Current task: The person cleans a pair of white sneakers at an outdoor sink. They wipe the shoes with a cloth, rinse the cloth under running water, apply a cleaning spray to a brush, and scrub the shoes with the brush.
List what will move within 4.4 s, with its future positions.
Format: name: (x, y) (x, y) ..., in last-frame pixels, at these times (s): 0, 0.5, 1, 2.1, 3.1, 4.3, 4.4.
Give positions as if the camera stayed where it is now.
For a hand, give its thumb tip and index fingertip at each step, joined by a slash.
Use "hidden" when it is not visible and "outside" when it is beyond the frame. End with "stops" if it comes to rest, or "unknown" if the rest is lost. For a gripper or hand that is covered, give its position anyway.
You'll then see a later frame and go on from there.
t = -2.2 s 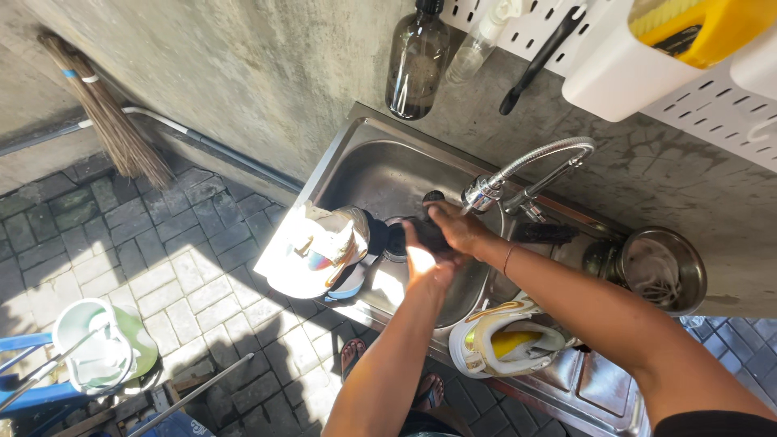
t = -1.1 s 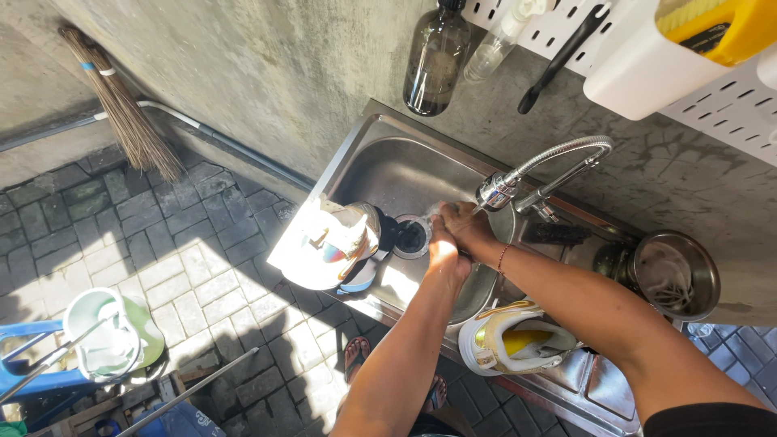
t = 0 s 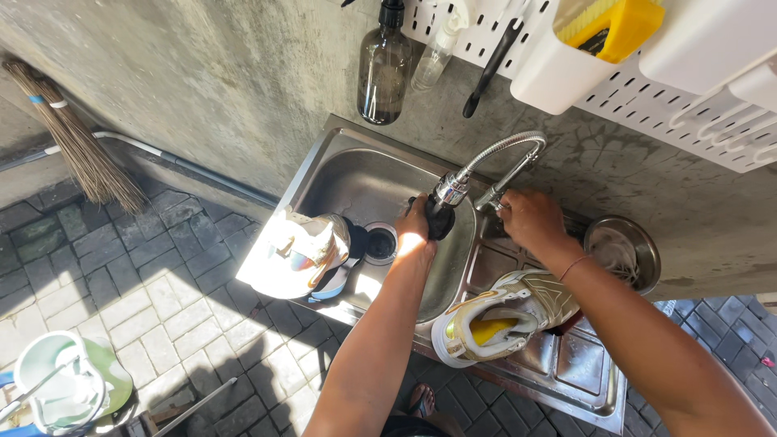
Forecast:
green and dark gray cloth: (437, 218) (427, 227) (424, 226) (459, 241) (492, 285) (496, 317) (499, 316)
chrome faucet handle: (499, 205) (499, 205) (516, 207) stops
left hand: (431, 186)/(429, 197) (418, 202)/(417, 206) (427, 225)/(428, 221) (459, 225)/(458, 227) (529, 252)/(509, 237) (509, 337)/(511, 342) (513, 348)/(515, 347)
right hand: (503, 208)/(506, 203) (491, 204)/(501, 201) (423, 214)/(417, 237) (476, 243)/(476, 237) (501, 254)/(495, 210) (485, 285)/(487, 283) (485, 288)/(489, 285)

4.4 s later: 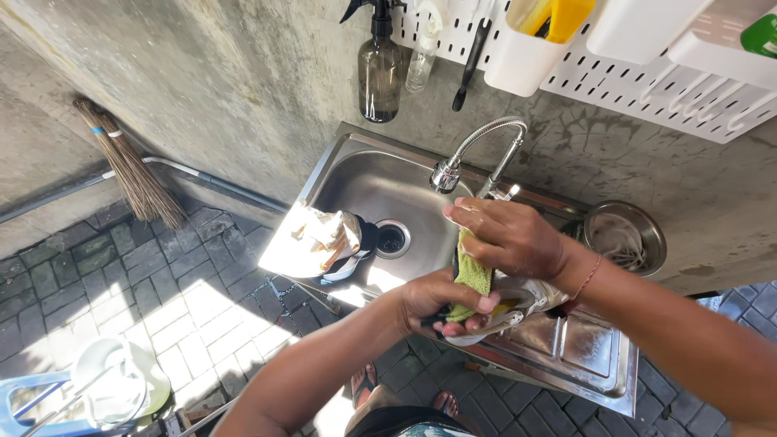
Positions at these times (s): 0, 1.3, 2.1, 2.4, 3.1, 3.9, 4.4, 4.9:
green and dark gray cloth: (472, 269) (444, 210) (450, 219) (447, 215) (449, 208) (412, 241) (446, 206) (504, 206)
left hand: (486, 297)/(490, 299) (450, 227)/(446, 240) (441, 244)/(441, 207) (428, 221)/(432, 201) (438, 197)/(441, 185) (415, 266)/(394, 242) (429, 215)/(424, 212) (535, 138)/(506, 128)
right hand: (459, 245)/(460, 240) (469, 233)/(461, 186) (463, 232)/(468, 222) (439, 233)/(437, 232) (437, 231)/(457, 229) (450, 225)/(444, 208) (477, 205)/(481, 207) (504, 216)/(539, 168)

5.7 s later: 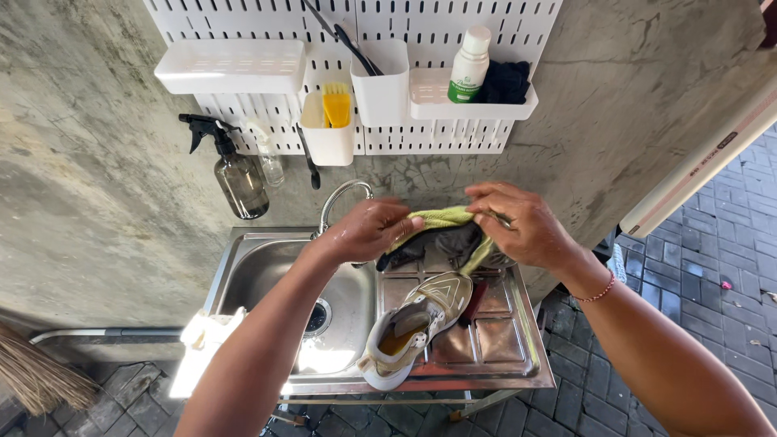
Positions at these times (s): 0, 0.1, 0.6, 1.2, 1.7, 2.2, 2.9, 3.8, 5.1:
green and dark gray cloth: (439, 235) (439, 233) (448, 211) (437, 180) (427, 178) stops
white and gold sneaker with yellow insole: (414, 325) (414, 325) (414, 325) (414, 325) (414, 325) (415, 332) (408, 323) (390, 322) (392, 337)
dark wooden shoe brush: (406, 255) (406, 255) (406, 255) (406, 255) (406, 255) (406, 262) (479, 283) (414, 256) (273, 329)
small clear spray bottle with white trigger: (267, 153) (267, 153) (267, 153) (267, 153) (267, 153) (267, 153) (267, 153) (267, 153) (258, 167)
left hand: (419, 219)/(400, 232) (422, 213)/(402, 235) (427, 180)/(423, 159) (423, 174)/(423, 167) (389, 309)/(382, 281) (374, 386)/(356, 333) (393, 370)/(364, 325) (389, 391)/(343, 346) (282, 345)/(268, 316)
right hand: (472, 220)/(468, 213) (477, 209)/(470, 207) (457, 190)/(466, 173) (446, 156)/(439, 143) (426, 250)/(421, 236) (418, 270)/(414, 250) (490, 277)/(481, 272) (414, 258)/(420, 236) (261, 138)/(272, 143)

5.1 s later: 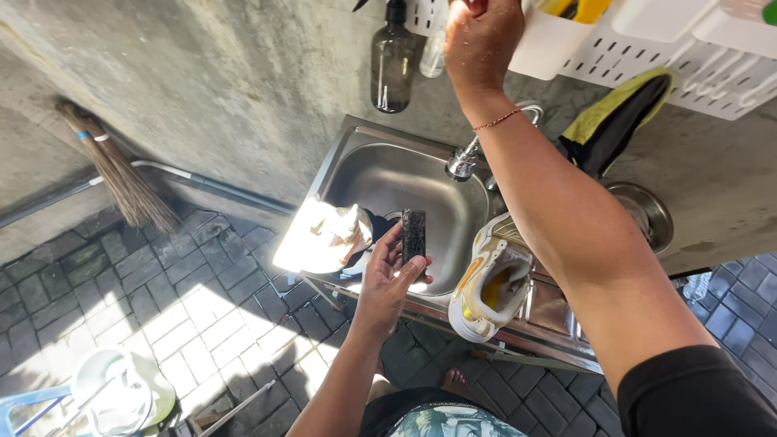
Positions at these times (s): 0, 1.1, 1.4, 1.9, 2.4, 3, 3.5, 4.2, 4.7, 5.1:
dark wooden shoe brush: (414, 239) (586, 233) (594, 231) (591, 243) (595, 246) (594, 246) (595, 247) (465, 233) (435, 237) (431, 241)
small clear spray bottle with white trigger: (436, 46) (610, 306) (590, 284) (600, 273) (623, 268) (609, 282) (609, 275) (573, 157) (436, 75) (459, 22)
left hand: (423, 259)/(403, 223) (583, 223)/(577, 221) (586, 224)/(589, 221) (584, 232)/(589, 232) (585, 237)/(596, 238) (590, 235)/(594, 234) (588, 235)/(596, 235) (454, 226)/(464, 221) (425, 230)/(439, 225) (421, 233)/(436, 226)
right hand: (468, 8)/(483, 18) (599, 280)/(601, 259) (583, 277)/(586, 266) (595, 259)/(604, 257) (618, 261)/(627, 260) (601, 267)/(612, 269) (601, 260)/(616, 260) (594, 141)/(618, 118) (432, 46)/(452, 15) outside

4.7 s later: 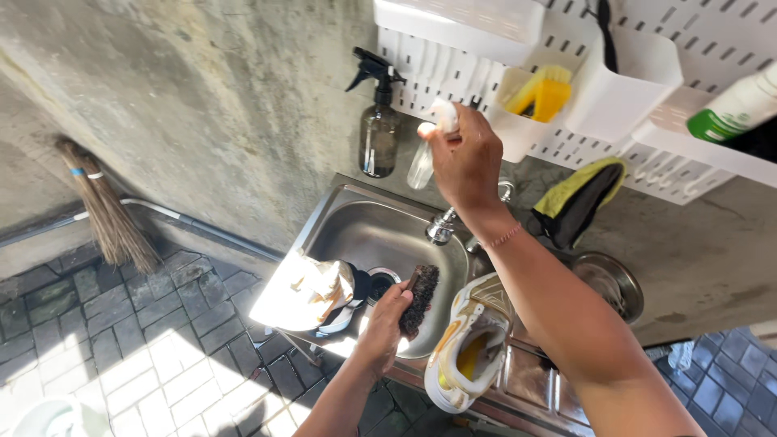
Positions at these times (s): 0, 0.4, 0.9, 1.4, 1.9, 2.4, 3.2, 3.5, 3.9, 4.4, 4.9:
white and gold sneaker with yellow insole: (472, 341) (472, 341) (472, 341) (472, 341) (486, 320) (476, 330) (496, 327) (505, 303) (464, 319) (456, 332) (450, 335)
dark wooden shoe brush: (418, 300) (414, 304) (419, 305) (474, 283) (589, 327) (499, 310) (564, 374) (559, 383) (584, 351) (493, 330) (529, 309)
small clear spray bottle with white trigger: (430, 148) (453, 105) (437, 111) (423, 126) stops
left hand: (408, 292)/(422, 288) (404, 295)/(419, 289) (410, 296)/(422, 286) (465, 283)/(473, 270) (518, 360)/(513, 361) (552, 395)/(539, 375) (486, 302)/(505, 308) (483, 296)/(510, 302) (484, 322)/(512, 325) (457, 331)/(485, 317) (467, 333)/(485, 315)
right hand: (426, 129)/(445, 107) (455, 79)/(472, 58) (441, 99)/(459, 77) (527, 253)/(514, 227) (596, 314)/(583, 297) (507, 332)/(506, 305) (522, 360)/(550, 355) (518, 384)/(549, 376) (601, 353)/(596, 327) (514, 335)/(517, 313) (524, 321)/(524, 301)

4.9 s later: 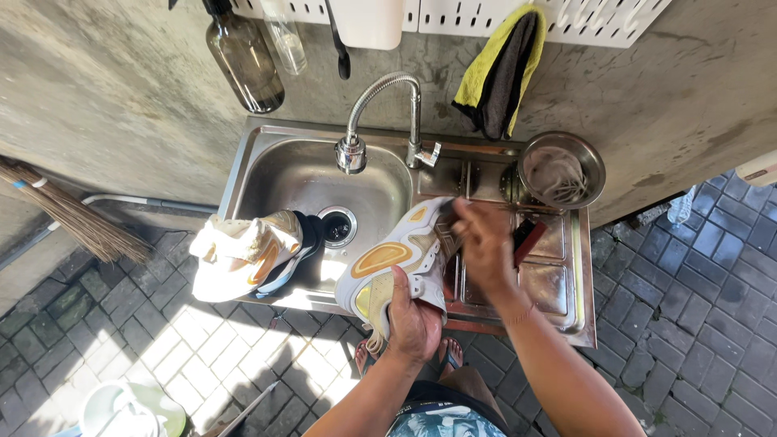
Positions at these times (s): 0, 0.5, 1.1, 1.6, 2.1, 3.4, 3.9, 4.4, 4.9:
white and gold sneaker with yellow insole: (398, 261) (400, 253) (394, 255) (402, 253) (397, 259) (423, 240) (423, 234) (417, 247) (408, 254)
dark wooden shoe brush: (452, 218) (437, 227) (440, 219) (408, 243) (454, 214) (464, 215) (500, 202) (435, 226) (471, 207)
left hand: (387, 264)/(410, 237) (372, 256)/(406, 230) (369, 255)/(401, 230) (394, 264)/(413, 237) (404, 268)/(422, 244) (407, 205)/(442, 209) (387, 217)/(434, 210) (427, 257)/(435, 234) (432, 262)/(441, 250)
right hand: (448, 232)/(445, 211) (441, 240)/(439, 222) (440, 226)/(433, 213) (434, 239)/(429, 222) (451, 231)/(448, 217) (470, 221)/(467, 204) (482, 215)/(483, 198) (455, 223)/(449, 208) (474, 206)/(463, 199)

